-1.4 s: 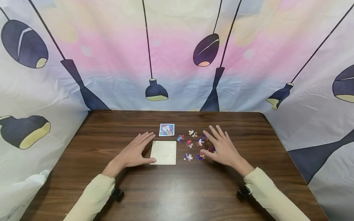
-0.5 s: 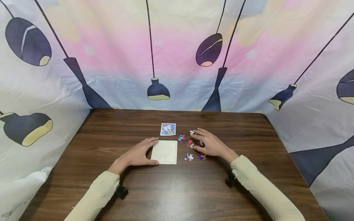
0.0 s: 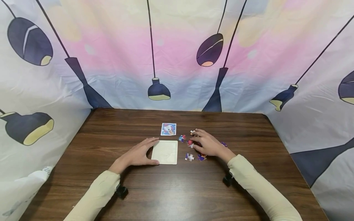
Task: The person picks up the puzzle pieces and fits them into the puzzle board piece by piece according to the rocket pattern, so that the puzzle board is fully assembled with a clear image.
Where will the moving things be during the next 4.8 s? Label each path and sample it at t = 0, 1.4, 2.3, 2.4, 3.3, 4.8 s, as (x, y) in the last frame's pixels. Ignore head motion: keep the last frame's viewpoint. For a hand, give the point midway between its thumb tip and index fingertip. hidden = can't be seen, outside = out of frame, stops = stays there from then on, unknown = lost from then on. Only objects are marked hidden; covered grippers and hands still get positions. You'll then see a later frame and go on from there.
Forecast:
red corner puzzle piece: (190, 144) (189, 138) (169, 140) (167, 140) (161, 145) (159, 145)
right hand: (187, 144) (187, 138) (166, 140) (164, 141) (158, 145) (182, 135)

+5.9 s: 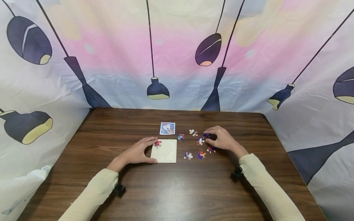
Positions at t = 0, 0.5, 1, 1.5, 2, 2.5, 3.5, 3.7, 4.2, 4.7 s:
white, red and blue puzzle piece: (200, 141) (200, 142) (200, 141) (200, 141) (199, 139) (194, 138) (170, 141) (166, 142) stops
right hand: (201, 136) (197, 140) (196, 141) (197, 141) (197, 140) (191, 139) (166, 142) (163, 143) stops

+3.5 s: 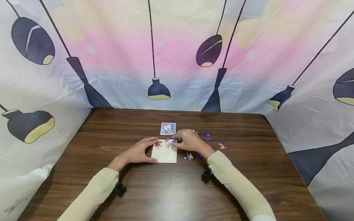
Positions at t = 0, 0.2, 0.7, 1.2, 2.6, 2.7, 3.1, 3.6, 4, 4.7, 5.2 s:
right hand: (167, 142) (164, 143) (162, 144) (161, 144) (174, 138) (179, 137) (195, 135) (203, 135) stops

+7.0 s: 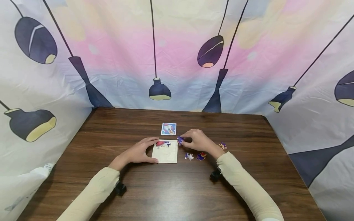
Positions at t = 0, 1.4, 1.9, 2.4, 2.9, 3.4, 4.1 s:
dark purple corner puzzle piece: (180, 141) (172, 144) stops
right hand: (177, 141) (167, 145) (167, 145) (170, 145) (180, 143) (186, 152) (186, 156)

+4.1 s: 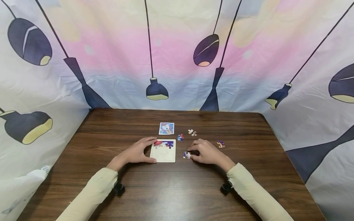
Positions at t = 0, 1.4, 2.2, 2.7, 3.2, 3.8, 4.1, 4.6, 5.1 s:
white and lavender puzzle piece: (187, 155) (180, 150) (160, 148) (157, 149) stops
right hand: (184, 155) (176, 150) (156, 149) (153, 150) (152, 150) (153, 150) (153, 150) (153, 149) (169, 142)

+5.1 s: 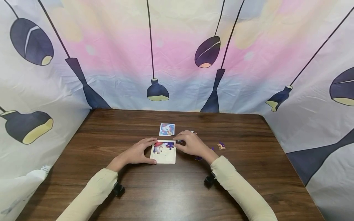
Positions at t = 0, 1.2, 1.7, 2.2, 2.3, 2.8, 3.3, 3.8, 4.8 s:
cream-white center puzzle piece: (194, 133) (192, 134) (192, 135) (193, 135) (192, 135) (193, 134) (191, 134) (181, 140) (165, 149)
right hand: (169, 143) (188, 132) (188, 134) (189, 135) (190, 135) (190, 135) (187, 135) (178, 141) (162, 150)

